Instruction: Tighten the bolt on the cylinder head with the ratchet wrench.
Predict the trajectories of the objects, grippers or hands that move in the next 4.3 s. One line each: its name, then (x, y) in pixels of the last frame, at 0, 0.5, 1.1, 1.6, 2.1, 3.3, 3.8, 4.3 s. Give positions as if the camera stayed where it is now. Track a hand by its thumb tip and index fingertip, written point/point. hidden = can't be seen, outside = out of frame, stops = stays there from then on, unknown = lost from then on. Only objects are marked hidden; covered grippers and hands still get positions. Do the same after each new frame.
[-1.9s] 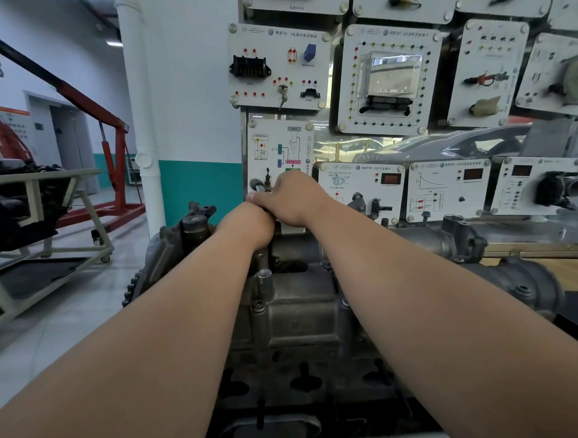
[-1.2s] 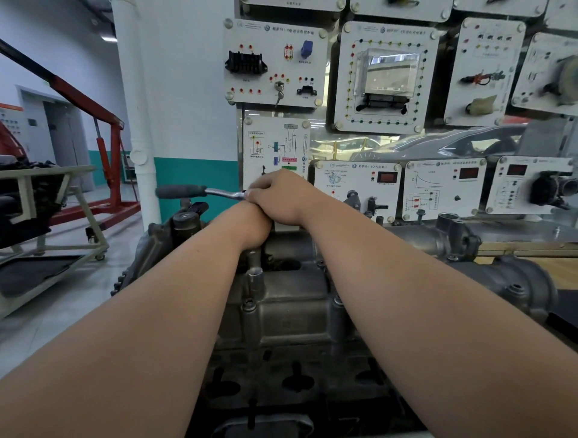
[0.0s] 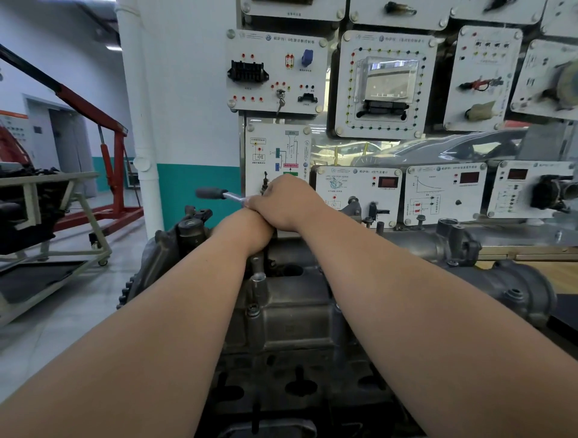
ratchet wrench with dark grip: (228, 196) (216, 200) (218, 201) (215, 201) (225, 197) (222, 197) (216, 202) (216, 202)
right hand: (245, 196)/(267, 208) (247, 196)/(248, 206) (247, 196)/(256, 210) (248, 196)/(252, 208) (245, 197)/(261, 212) (245, 197)/(263, 214) (249, 194)/(254, 208) (251, 195)/(252, 206)

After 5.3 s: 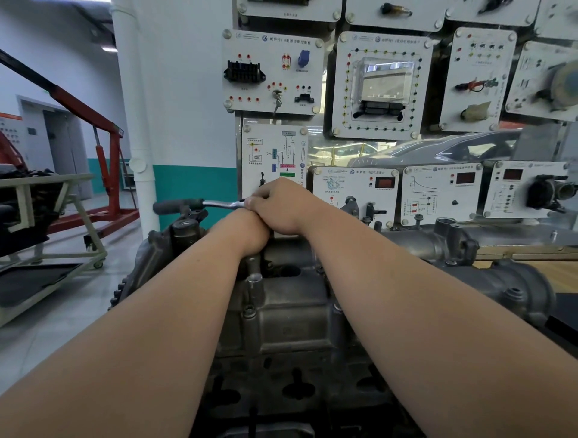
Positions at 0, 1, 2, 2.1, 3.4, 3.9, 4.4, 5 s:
ratchet wrench with dark grip: (209, 203) (237, 194) (252, 190) (228, 193) (214, 202) (217, 199) (242, 193) (233, 193)
left hand: (252, 226)/(258, 228) (253, 224)/(253, 223) (253, 223)/(252, 220) (252, 225)/(256, 223) (250, 228)/(255, 229) (252, 226)/(257, 225) (248, 223)/(247, 223) (249, 224)/(246, 225)
right hand: (246, 196)/(252, 211) (239, 197)/(260, 209) (239, 196)/(269, 205) (242, 197)/(257, 211) (243, 196)/(246, 209) (243, 197)/(254, 209) (243, 196)/(263, 206) (244, 195)/(265, 209)

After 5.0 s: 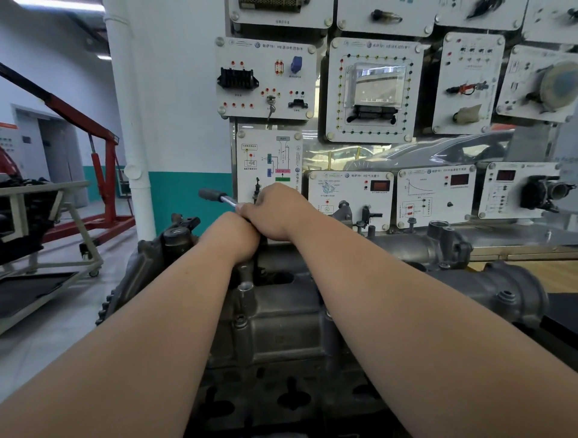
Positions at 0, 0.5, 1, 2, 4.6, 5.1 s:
ratchet wrench with dark grip: (226, 200) (233, 199) (204, 209) (227, 201) (205, 207) (247, 196)
left hand: (242, 231)/(240, 231) (243, 233)/(243, 233) (246, 232)/(251, 232) (246, 233)/(252, 233) (243, 232)/(250, 234) (233, 226)/(229, 230)
right hand: (236, 202)/(258, 215) (234, 204)/(264, 212) (240, 204)/(232, 208) (234, 205)/(249, 216) (237, 203)/(236, 211) (232, 202)/(256, 210)

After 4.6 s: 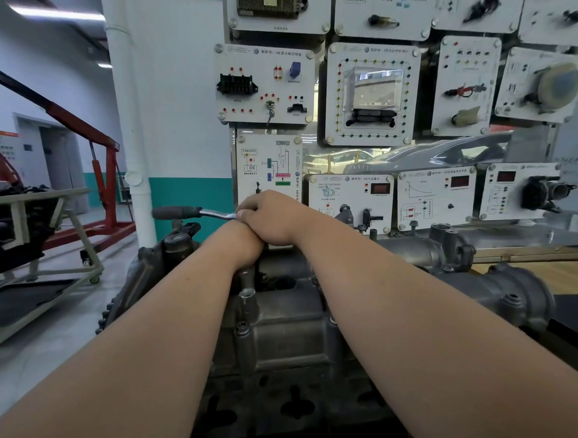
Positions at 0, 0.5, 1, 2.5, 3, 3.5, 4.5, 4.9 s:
ratchet wrench with dark grip: (206, 213) (247, 201) (216, 208) (230, 206) (247, 193) (271, 163) (268, 180) (262, 190)
left hand: (244, 238)/(251, 239) (234, 231)/(230, 235) (231, 232)/(236, 235) (238, 232)/(238, 231) (266, 223)/(259, 245) (245, 235)/(236, 246) (245, 236)/(240, 245) (248, 237)/(247, 238)
right hand: (238, 208)/(237, 216) (233, 207)/(257, 215) (241, 208)/(242, 221) (234, 207)/(264, 223) (273, 170)/(273, 196) (310, 156)/(294, 179) (306, 162)/(299, 185) (300, 163)/(293, 179)

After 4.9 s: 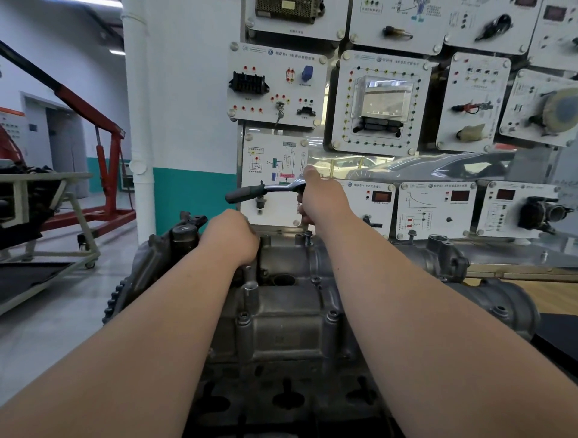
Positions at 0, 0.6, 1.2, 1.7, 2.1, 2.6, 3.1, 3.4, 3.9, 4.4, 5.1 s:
ratchet wrench with dark grip: (268, 189) (267, 202) (282, 202) (263, 184) (289, 182) (289, 194) (272, 194) (312, 192) (314, 194) (327, 207) (346, 229)
left hand: (251, 233)/(249, 234) (245, 235)/(244, 236) (267, 213)/(280, 213) (270, 221)/(282, 199) (301, 216)/(310, 223) (311, 227)/(307, 233) (315, 218)/(313, 230) (320, 221)/(302, 243) (318, 220)/(306, 233) (319, 216)/(308, 230) (322, 223)/(302, 226)
right hand: (307, 166)/(299, 181) (298, 171)/(296, 193) (284, 172)/(283, 208) (284, 209)/(288, 209) (306, 193)/(305, 205) (289, 197)/(311, 207) (300, 200)/(293, 208) (293, 199)/(319, 213) (294, 199)/(321, 205) (296, 193)/(331, 204) (307, 215)/(329, 214)

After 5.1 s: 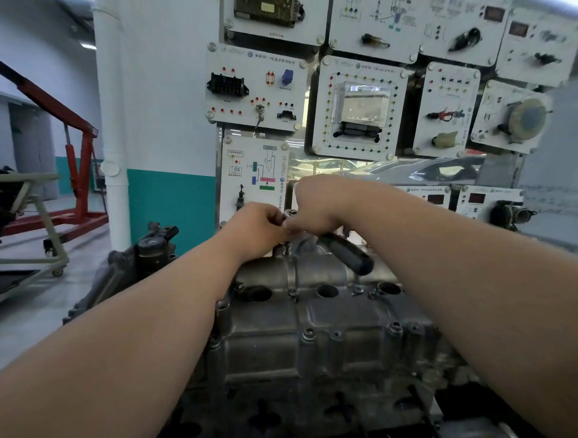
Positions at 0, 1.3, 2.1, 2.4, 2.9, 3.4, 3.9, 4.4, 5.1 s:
ratchet wrench with dark grip: (325, 238) (344, 212) (290, 237) (333, 231) (314, 238) (291, 237) (284, 243) (310, 238) (340, 232)
left hand: (301, 232)/(280, 235) (302, 227)/(287, 243) (285, 233)/(275, 242) (299, 232)/(288, 241) (296, 236)/(286, 241) (292, 234)/(285, 241) (289, 233)/(282, 241) (294, 235)/(281, 245) (298, 240)/(289, 244)
right hand: (285, 224)/(307, 224) (285, 225)/(301, 222) (270, 218)/(303, 226) (277, 220)/(311, 224) (273, 220)/(307, 229) (272, 217)/(303, 230) (269, 219)/(303, 232) (273, 221)/(307, 228) (276, 220)/(308, 226)

